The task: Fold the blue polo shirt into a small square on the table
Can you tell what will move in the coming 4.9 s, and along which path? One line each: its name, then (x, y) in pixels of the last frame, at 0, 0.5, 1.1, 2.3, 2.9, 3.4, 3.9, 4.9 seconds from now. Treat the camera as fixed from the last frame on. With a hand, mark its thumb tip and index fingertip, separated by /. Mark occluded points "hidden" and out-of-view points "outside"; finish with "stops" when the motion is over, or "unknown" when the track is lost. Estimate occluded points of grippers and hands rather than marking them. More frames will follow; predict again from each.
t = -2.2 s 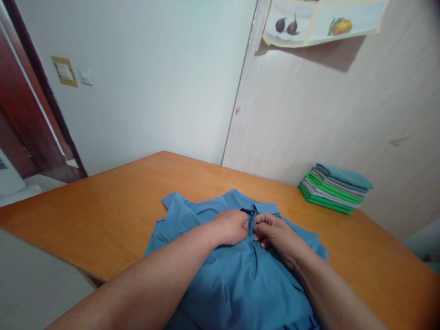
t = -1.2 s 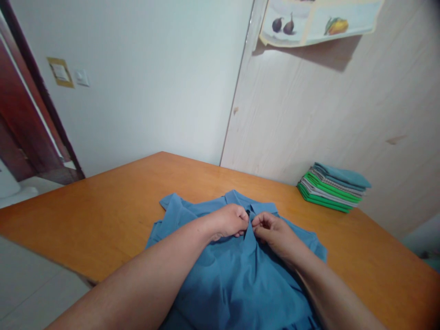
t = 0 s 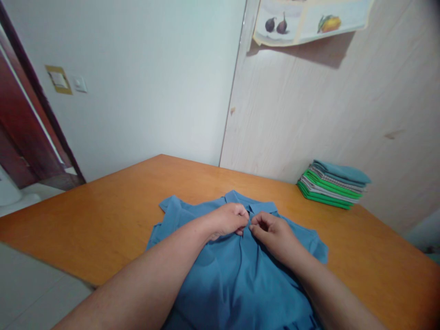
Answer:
left hand: (247, 224)/(249, 225) (245, 224)/(245, 224) (245, 221)/(244, 213) (243, 223)/(243, 212) (243, 230)/(248, 218) (235, 221)/(240, 214) (241, 223)/(244, 206) (238, 217)/(240, 210)
right hand: (252, 228)/(252, 231) (250, 229)/(250, 232) (250, 226)/(250, 229) (250, 228)/(251, 230) (251, 226)/(253, 232) (259, 220)/(258, 222) (261, 220)/(262, 202) (257, 220)/(256, 203)

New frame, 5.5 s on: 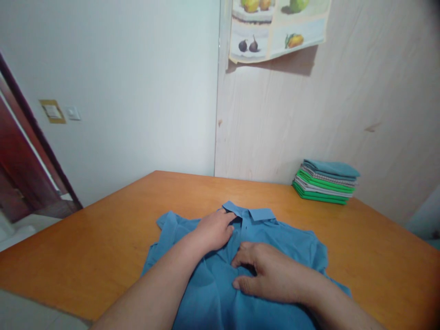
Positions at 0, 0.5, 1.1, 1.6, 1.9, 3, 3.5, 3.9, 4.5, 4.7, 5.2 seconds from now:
blue polo shirt: (236, 272) (231, 285) (237, 286) (238, 287) stops
left hand: (233, 227)/(239, 222) (228, 226)/(222, 221) (228, 228)/(229, 231) (234, 235)/(237, 242) (237, 240)/(252, 239) (242, 236)/(245, 238) stops
right hand: (238, 287)/(231, 275) outside/(259, 322) (250, 234)/(246, 220) (246, 237)/(250, 241) (241, 238)/(252, 245) (250, 238)/(256, 242) (250, 238)/(255, 241) (251, 238)/(255, 240) (249, 236)/(254, 239) stops

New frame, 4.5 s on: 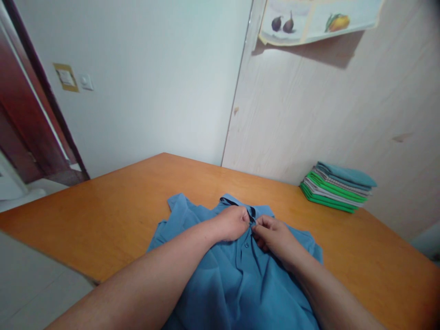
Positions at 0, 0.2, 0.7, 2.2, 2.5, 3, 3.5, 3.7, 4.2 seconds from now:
blue polo shirt: (239, 272) (239, 272) (239, 271) (238, 270) (238, 271) (238, 270) (236, 266) (235, 265) (234, 263)
left hand: (243, 225)/(247, 230) (243, 225)/(247, 230) (245, 225)/(249, 228) (239, 222)/(246, 219) (243, 221)/(251, 222) (239, 219)/(249, 215) (238, 217)/(248, 218) (243, 215)/(249, 216) (246, 215)/(248, 218)
right hand: (253, 228)/(257, 232) (253, 226)/(256, 231) (252, 227)/(254, 230) (257, 219)/(258, 225) (258, 216)/(257, 204) (259, 220)/(256, 219) (260, 221)/(255, 218) (259, 222)/(255, 220) (257, 219)/(255, 219)

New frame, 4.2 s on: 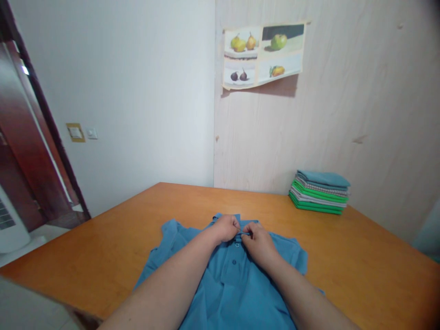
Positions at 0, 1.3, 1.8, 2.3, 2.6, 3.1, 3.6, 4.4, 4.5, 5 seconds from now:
left hand: (237, 233)/(239, 235) (237, 232)/(238, 231) (237, 232)/(238, 235) (239, 230)/(236, 234) (239, 234)/(237, 235) (235, 238)/(235, 229) (235, 233)/(232, 226) (237, 238)/(235, 224) (237, 238)/(236, 224) (237, 235)/(241, 225)

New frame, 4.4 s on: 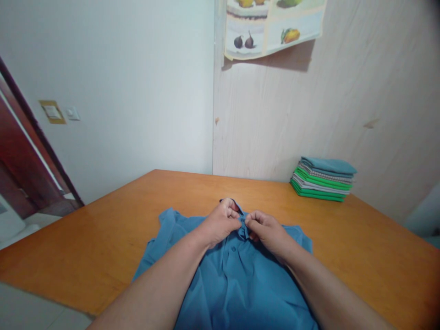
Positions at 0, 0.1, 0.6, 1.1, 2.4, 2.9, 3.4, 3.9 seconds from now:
blue polo shirt: (229, 276) (229, 276) (228, 275) (229, 276) (234, 267) (234, 263) (234, 269) (233, 274)
left hand: (241, 227)/(239, 212) (241, 227)/(240, 212) (241, 224)/(245, 214) (237, 215)/(238, 211) (215, 197)/(212, 198) (209, 195)/(206, 195) (214, 190)/(215, 200) (230, 218)/(221, 221)
right hand: (245, 219)/(246, 226) (245, 219)/(247, 227) (246, 218)/(249, 227) (249, 213)/(250, 222) (277, 209)/(278, 214) (284, 201)/(285, 201) (283, 205)/(282, 206) (276, 205)/(275, 209)

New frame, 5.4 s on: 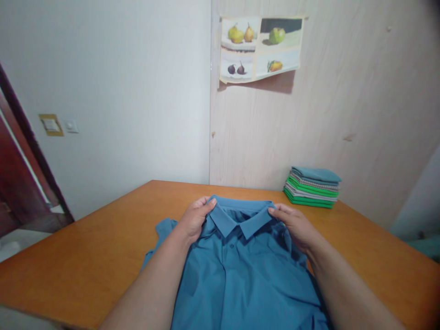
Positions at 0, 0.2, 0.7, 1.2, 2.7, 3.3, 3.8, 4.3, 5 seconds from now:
left hand: (218, 201)/(218, 204) (217, 200)/(217, 205) (210, 194)/(223, 208) (226, 215)/(224, 206) (226, 208)/(224, 211) (222, 204)/(220, 210) (221, 203)/(222, 209) (222, 203)/(219, 207) (233, 218)/(233, 221)

